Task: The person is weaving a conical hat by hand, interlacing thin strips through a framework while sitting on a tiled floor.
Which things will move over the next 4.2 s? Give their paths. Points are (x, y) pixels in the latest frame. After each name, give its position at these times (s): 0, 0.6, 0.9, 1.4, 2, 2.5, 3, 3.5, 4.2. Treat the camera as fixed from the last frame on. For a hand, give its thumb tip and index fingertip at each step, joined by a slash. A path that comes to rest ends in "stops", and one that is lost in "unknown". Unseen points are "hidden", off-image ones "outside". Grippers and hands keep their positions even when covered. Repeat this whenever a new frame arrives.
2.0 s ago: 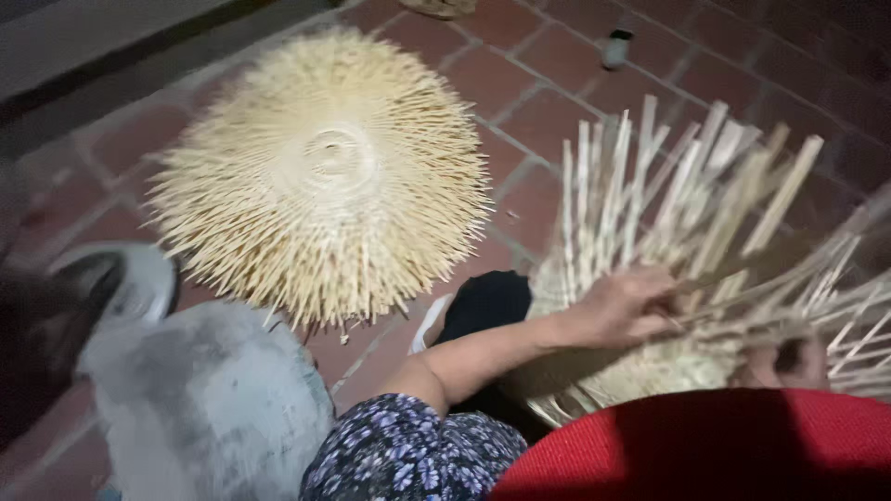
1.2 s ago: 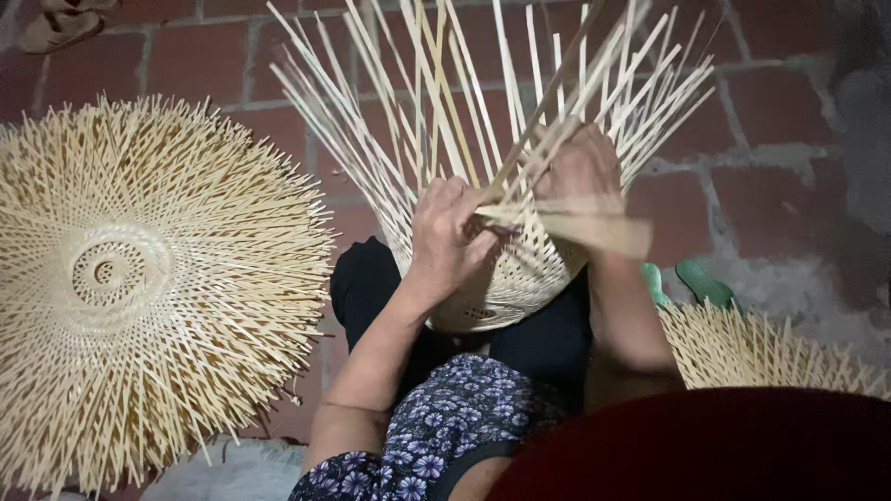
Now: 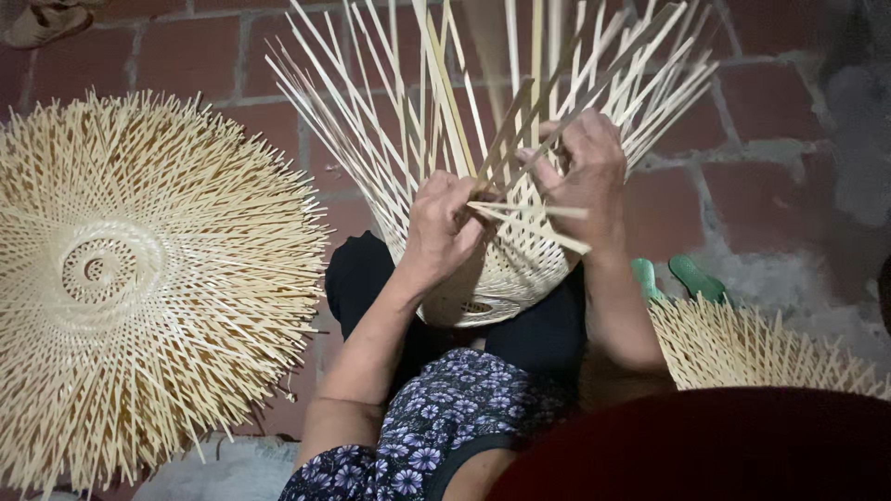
partly woven conical bamboo hat: (515, 239) (508, 239) (504, 236) (507, 237) (506, 238) (487, 230) (491, 236) (509, 234) (515, 235)
left hand: (494, 209)/(490, 200) (504, 224)/(496, 211) (485, 202)/(479, 196) (497, 211)/(492, 201) (489, 215)/(486, 201) (436, 170)/(419, 149) (448, 195)/(432, 192) (483, 206)/(463, 189) (487, 219)/(463, 176)
right hand: (523, 155)/(537, 131) (486, 175)/(491, 154) (525, 183)/(530, 173) (498, 153)/(510, 127) (476, 183)/(484, 174) (500, 148)/(509, 160) (530, 145)/(530, 148) (522, 146)/(526, 159) (526, 142)/(525, 152)

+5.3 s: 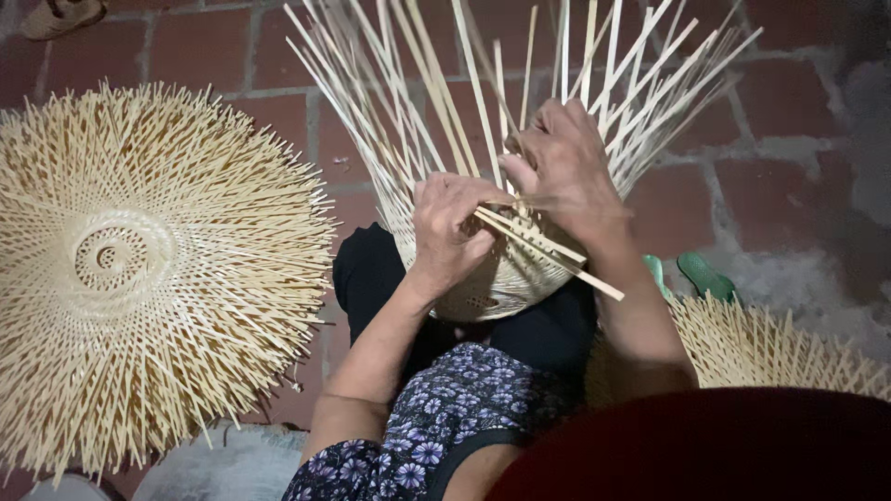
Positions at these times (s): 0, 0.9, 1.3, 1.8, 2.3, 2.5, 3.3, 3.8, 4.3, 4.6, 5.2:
left hand: (501, 214)/(503, 197) (505, 208)/(502, 197) (506, 208)/(501, 197) (505, 203)/(489, 193) (494, 204)/(492, 199) (506, 206)/(499, 203) (505, 201)/(501, 201) (473, 181)/(456, 159) (482, 203)/(480, 186) (514, 203)/(494, 181) (517, 208)/(513, 201)
right hand: (503, 169)/(521, 148) (513, 153)/(520, 136) (522, 158)/(522, 151) (523, 178)/(532, 170) (517, 137)/(526, 145) (520, 148)/(529, 124) (531, 183)/(539, 174) (520, 143)/(541, 161) (542, 125)/(542, 129) (547, 141)/(540, 124) (511, 156)/(535, 148)

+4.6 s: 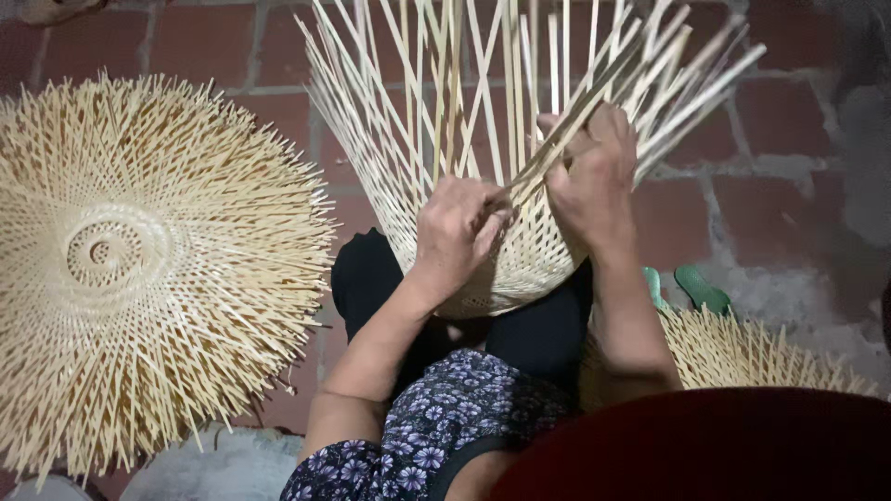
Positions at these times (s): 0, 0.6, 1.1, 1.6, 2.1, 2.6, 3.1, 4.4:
partly woven conical bamboo hat: (523, 237) (525, 241) (523, 241) (530, 239) (527, 240) (524, 237) (521, 236) (519, 215)
left hand: (519, 206)/(500, 183) (522, 211)/(519, 203) (518, 209)/(516, 203) (517, 202)/(502, 194) (503, 204)/(500, 202) (513, 207)/(512, 202) (504, 195)/(500, 191) (489, 203)/(483, 194)
right hand: (553, 145)/(546, 128) (517, 159)/(541, 152) (513, 178)/(524, 165) (550, 171)/(549, 168) (536, 164)/(539, 153) (514, 170)/(517, 141) (532, 178)/(542, 171) (561, 144)/(564, 157)

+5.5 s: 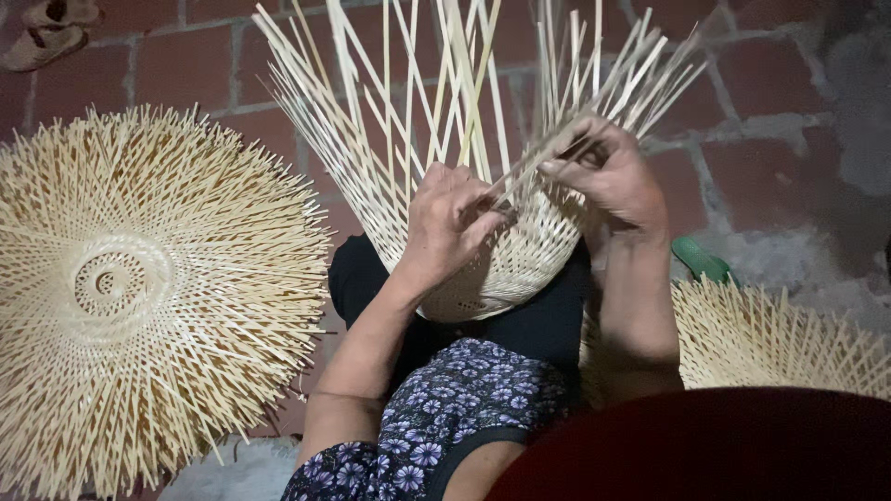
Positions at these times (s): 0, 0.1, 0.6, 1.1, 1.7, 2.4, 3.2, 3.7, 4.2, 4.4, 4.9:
partly woven conical bamboo hat: (523, 244) (521, 247) (523, 243) (522, 243) (520, 244) (512, 241) (495, 230) (507, 230) stops
left hand: (508, 217)/(492, 201) (510, 211)/(497, 205) (502, 208)/(492, 187) (500, 211)/(504, 194) (504, 208)/(491, 187) (504, 212)/(502, 197) (465, 192)/(450, 151) (478, 215)/(453, 186) (479, 213)/(461, 195) (489, 206)/(475, 184) (491, 199)/(483, 196)
right hand: (546, 168)/(549, 155) (526, 178)/(524, 161) (537, 165)/(538, 155) (521, 154)/(528, 144) (542, 194)/(547, 182) (508, 152)/(532, 125) (512, 166)/(518, 139) (506, 178)/(507, 142) (505, 172)/(509, 151) (504, 175)/(518, 159) (512, 175)/(522, 167)

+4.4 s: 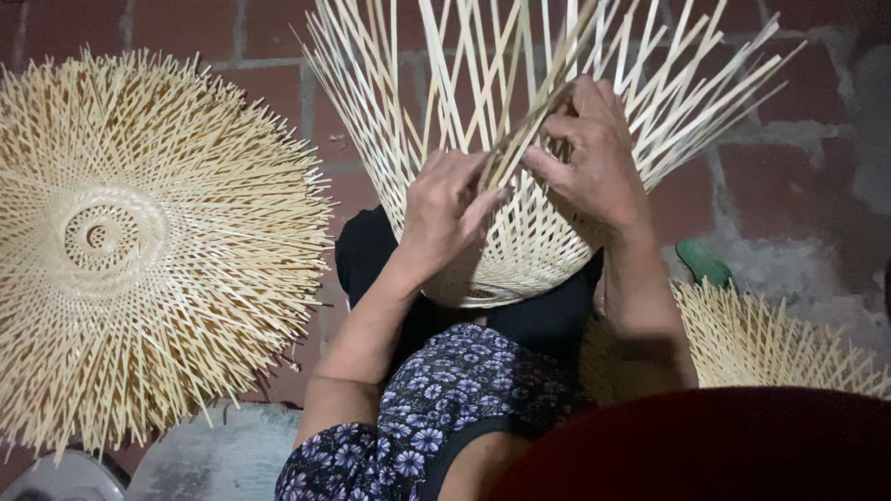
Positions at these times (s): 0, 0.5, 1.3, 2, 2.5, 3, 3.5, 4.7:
partly woven conical bamboo hat: (521, 223) (523, 226) (516, 225) (498, 215) (495, 212) (513, 221) (522, 218) (519, 228)
left hand: (503, 192)/(490, 168) (507, 185)/(499, 181) (502, 189)/(498, 180) (441, 162)/(433, 128) (464, 181)/(456, 160) (472, 203)/(463, 191) (491, 192)/(475, 172) (503, 195)/(506, 190)
right hand: (520, 161)/(537, 144) (534, 162)/(546, 154) (497, 158)/(511, 140) (518, 127)/(527, 135) (542, 129)/(534, 131) (532, 131)/(537, 147) (548, 130)/(544, 118) (505, 156)/(530, 152)

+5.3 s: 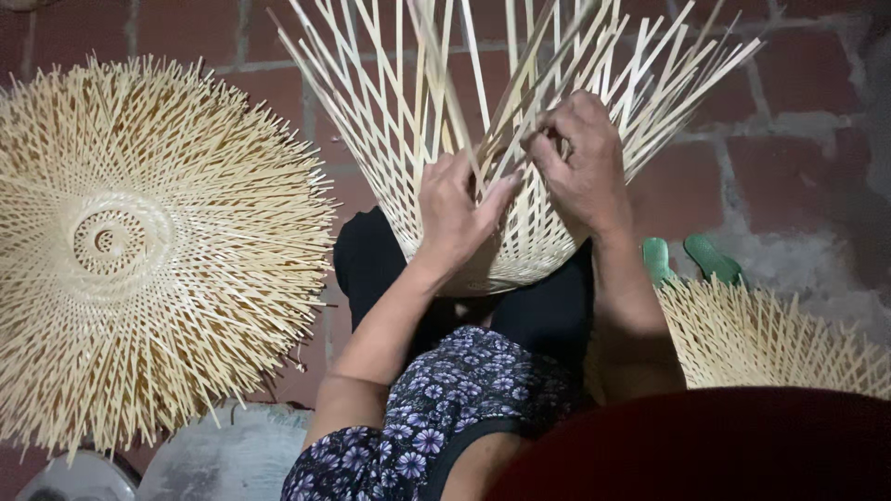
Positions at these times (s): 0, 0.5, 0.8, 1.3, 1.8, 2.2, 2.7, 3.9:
left hand: (514, 183)/(493, 160) (509, 192)/(484, 161) (491, 203)/(464, 165) (497, 206)/(489, 183) (497, 198)/(485, 187) (502, 199)/(482, 192) (498, 200)/(488, 194) (495, 201)/(492, 189)
right hand: (534, 138)/(542, 138) (530, 127)/(542, 123) (528, 134)/(527, 125) (531, 154)/(532, 141) (525, 177)/(527, 161) (545, 120)/(549, 109) (560, 151)/(565, 135) (504, 152)/(517, 143)

